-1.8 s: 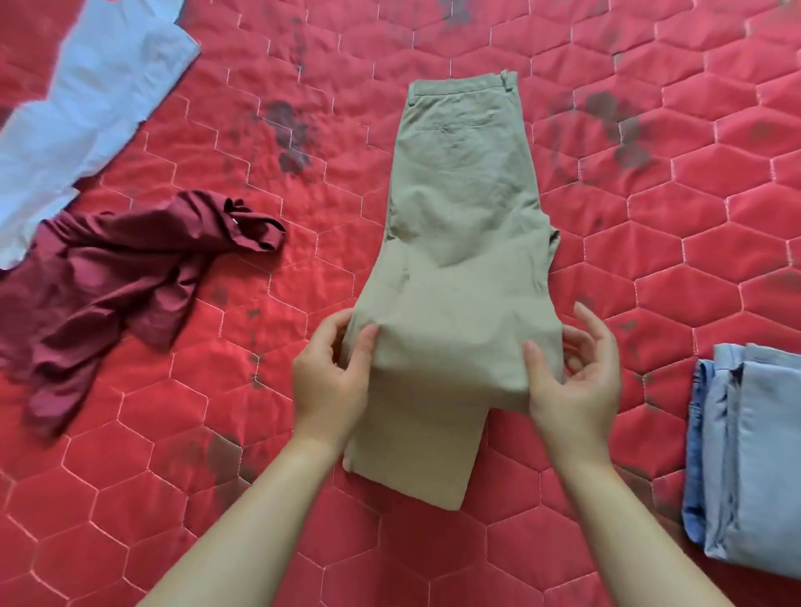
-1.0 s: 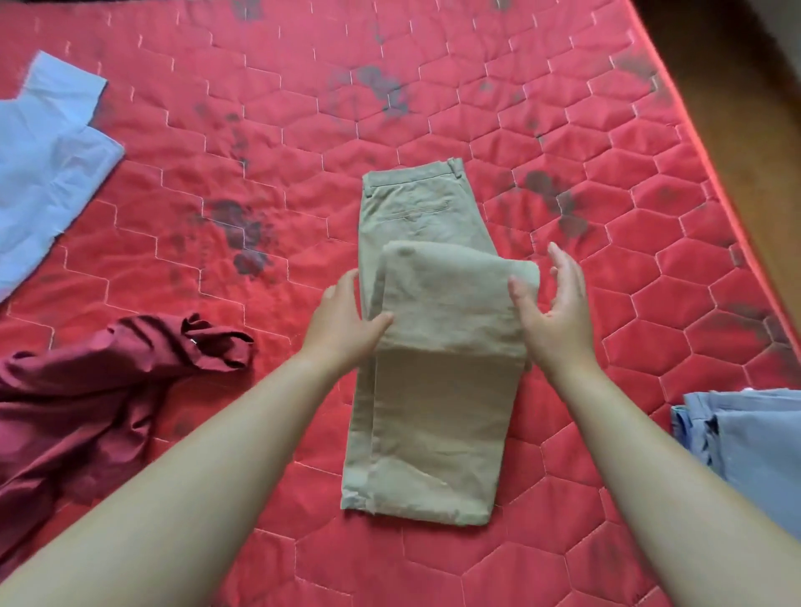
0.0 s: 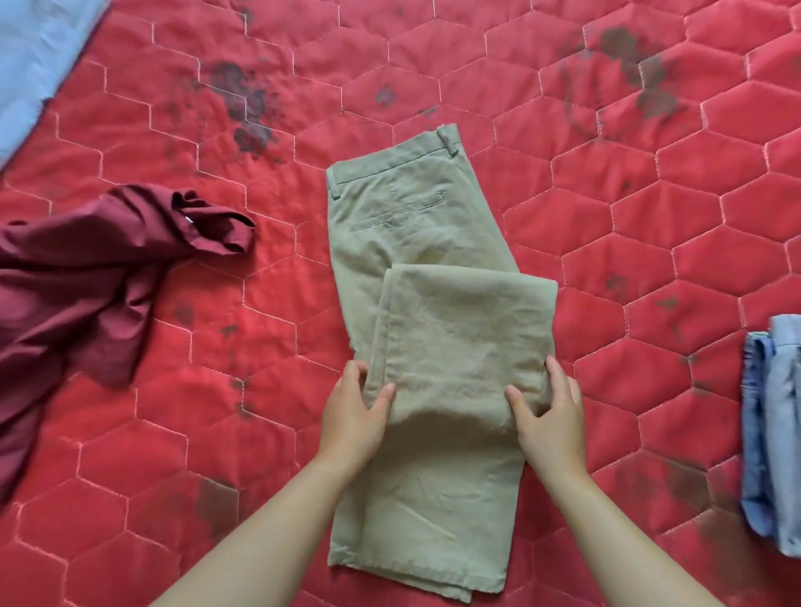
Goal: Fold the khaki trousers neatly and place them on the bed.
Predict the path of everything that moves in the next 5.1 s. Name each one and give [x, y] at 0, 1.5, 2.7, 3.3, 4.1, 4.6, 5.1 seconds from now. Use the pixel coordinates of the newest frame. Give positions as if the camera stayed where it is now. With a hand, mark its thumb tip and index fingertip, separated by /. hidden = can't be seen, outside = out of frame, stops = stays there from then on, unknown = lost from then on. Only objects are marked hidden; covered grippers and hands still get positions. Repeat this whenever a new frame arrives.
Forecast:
khaki trousers: [441, 360] [435, 435] [426, 296] [417, 350] [438, 384] [433, 370] [441, 382]
left hand: [392, 384]/[379, 378] [385, 555]/[361, 503] [373, 263]/[369, 268] [354, 418]/[352, 418] [378, 510]/[358, 460] [400, 497]/[383, 456] [399, 552]/[392, 520]
right hand: [508, 388]/[542, 353] [515, 561]/[538, 510] [487, 242]/[517, 219] [508, 374]/[517, 336] [556, 458]/[552, 414] [517, 444]/[530, 394] [544, 501]/[562, 462]

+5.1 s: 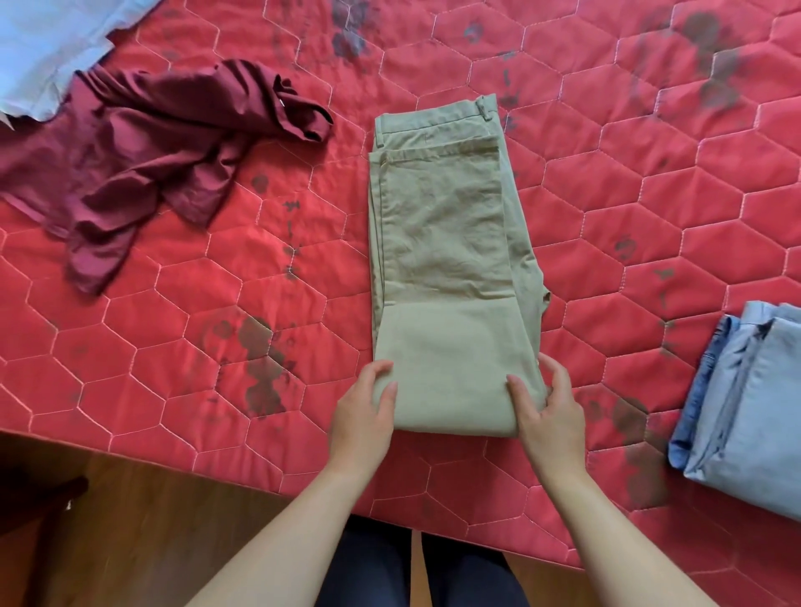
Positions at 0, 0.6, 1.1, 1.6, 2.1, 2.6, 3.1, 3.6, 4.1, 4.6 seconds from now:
left hand: [391, 383]/[391, 362] [410, 362]/[392, 335] [431, 263]/[425, 226] [419, 285]/[409, 251] [399, 254]/[377, 224] [388, 198]/[375, 192] [397, 176]/[367, 135] [420, 384]/[412, 342] [413, 421]/[421, 391] [395, 406]/[403, 393]
right hand: [510, 377]/[532, 357] [486, 346]/[508, 315] [448, 259]/[455, 224] [480, 282]/[502, 247] [481, 240]/[502, 213] [484, 213]/[502, 201] [488, 185]/[515, 161] [474, 370]/[482, 338] [472, 429]/[474, 399] [489, 401]/[487, 395]

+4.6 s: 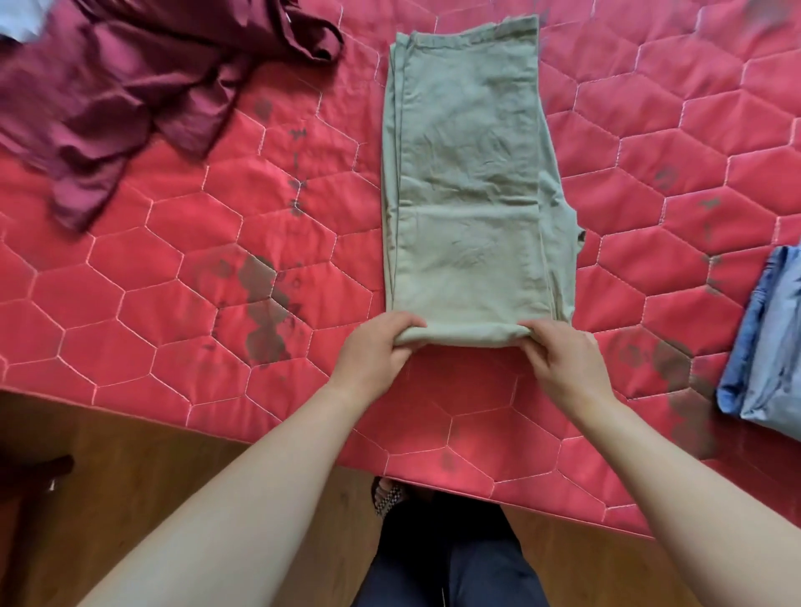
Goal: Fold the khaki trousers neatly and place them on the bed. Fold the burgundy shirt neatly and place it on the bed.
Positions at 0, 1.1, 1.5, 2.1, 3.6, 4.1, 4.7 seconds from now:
khaki trousers: [476, 194] [460, 227] [453, 232] [453, 235] outside outside hidden
left hand: [416, 343]/[424, 328] [422, 166]/[383, 131] [411, 171]/[372, 154] [411, 193]/[372, 160] outside [792, 245]/[771, 188] [122, 24]/[128, 15]
right hand: [520, 338]/[518, 332] [510, 155]/[534, 125] [486, 170]/[519, 138] [489, 205]/[524, 165] outside outside [196, 47]/[236, 10]

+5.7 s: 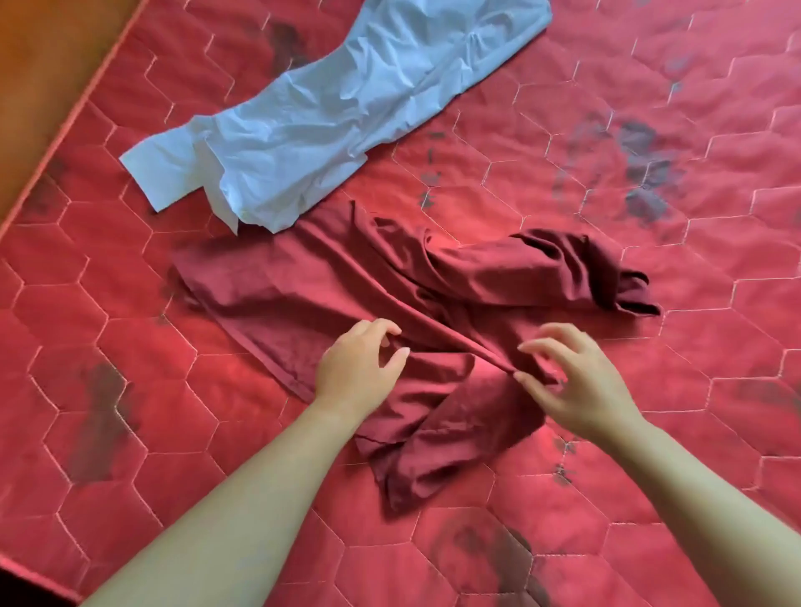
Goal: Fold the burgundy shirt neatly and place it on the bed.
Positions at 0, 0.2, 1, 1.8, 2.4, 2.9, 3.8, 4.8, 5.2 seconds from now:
burgundy shirt: [407, 325] [401, 325] [405, 380] [418, 378] [455, 397] hidden hidden outside outside
left hand: [405, 350]/[400, 335] [440, 319]/[427, 301] [536, 426]/[544, 404] [686, 455]/[684, 434] outside unknown
right hand: [521, 377]/[524, 352] [503, 299]/[511, 259] [627, 465]/[652, 415] [749, 462]/[744, 445] outside unknown

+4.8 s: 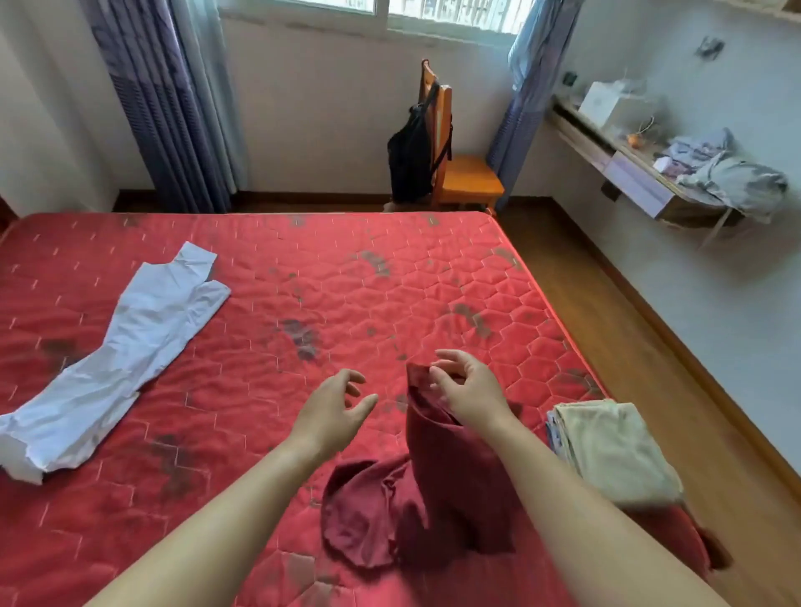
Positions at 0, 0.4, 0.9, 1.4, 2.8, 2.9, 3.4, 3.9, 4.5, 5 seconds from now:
burgundy shirt: [436, 491] [423, 479] [429, 486] [434, 470] [444, 360] [444, 369] [466, 400] [464, 399] [459, 398] [458, 383]
left hand: [378, 394]/[368, 382] [381, 441]/[372, 435] [369, 442]/[352, 443] [378, 419]/[381, 414] [422, 182]/[415, 175] [419, 204]/[418, 197] [382, 264]/[396, 256] [372, 259]/[375, 253] [364, 265]/[362, 261] [378, 255]/[369, 251]
right hand: [433, 372]/[434, 359] [432, 440]/[430, 429] [405, 432]/[409, 431] [436, 440]/[442, 436] [537, 252]/[526, 236] [539, 268]/[529, 259] [523, 281]/[530, 269] [538, 278]/[526, 296] [534, 302]/[523, 304] [557, 258]/[548, 260]

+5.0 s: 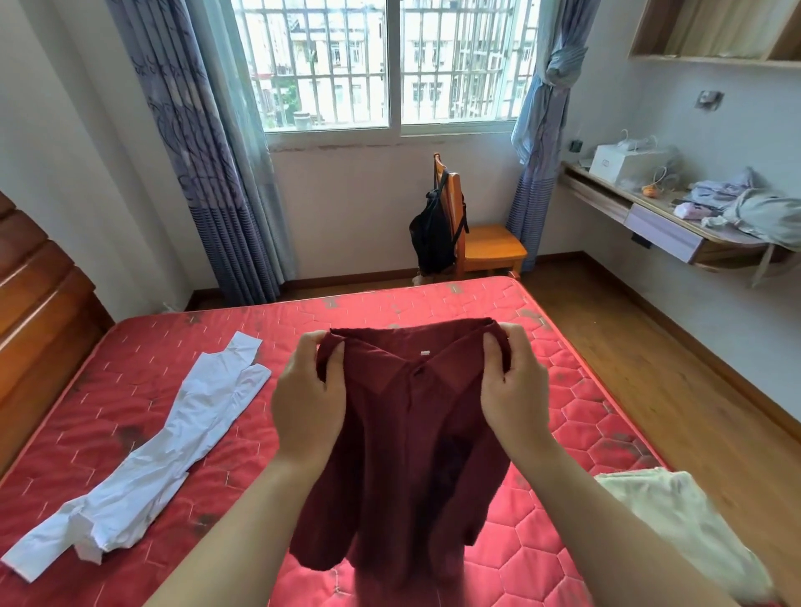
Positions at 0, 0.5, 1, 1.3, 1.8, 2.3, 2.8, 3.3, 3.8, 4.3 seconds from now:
burgundy shirt: [407, 451] [416, 466] [424, 458] [402, 473] [386, 400] [413, 405] [447, 437] [412, 452] [417, 460] [462, 448]
left hand: [336, 344]/[332, 341] [344, 331]/[333, 326] [352, 315]/[348, 322] [388, 311]/[392, 316] [379, 236]/[393, 230] [389, 273]/[392, 261] [407, 297]/[413, 287] [423, 315]/[432, 302] [381, 407]/[364, 386] [438, 434]/[415, 411]
right hand: [485, 334]/[479, 335] [481, 319]/[482, 309] [470, 302]/[477, 297] [406, 340]/[391, 320] [422, 260]/[431, 201] [416, 252]/[427, 233] [465, 277]/[473, 271] [442, 297]/[438, 294] [423, 299]/[422, 292] [481, 292]/[478, 289]

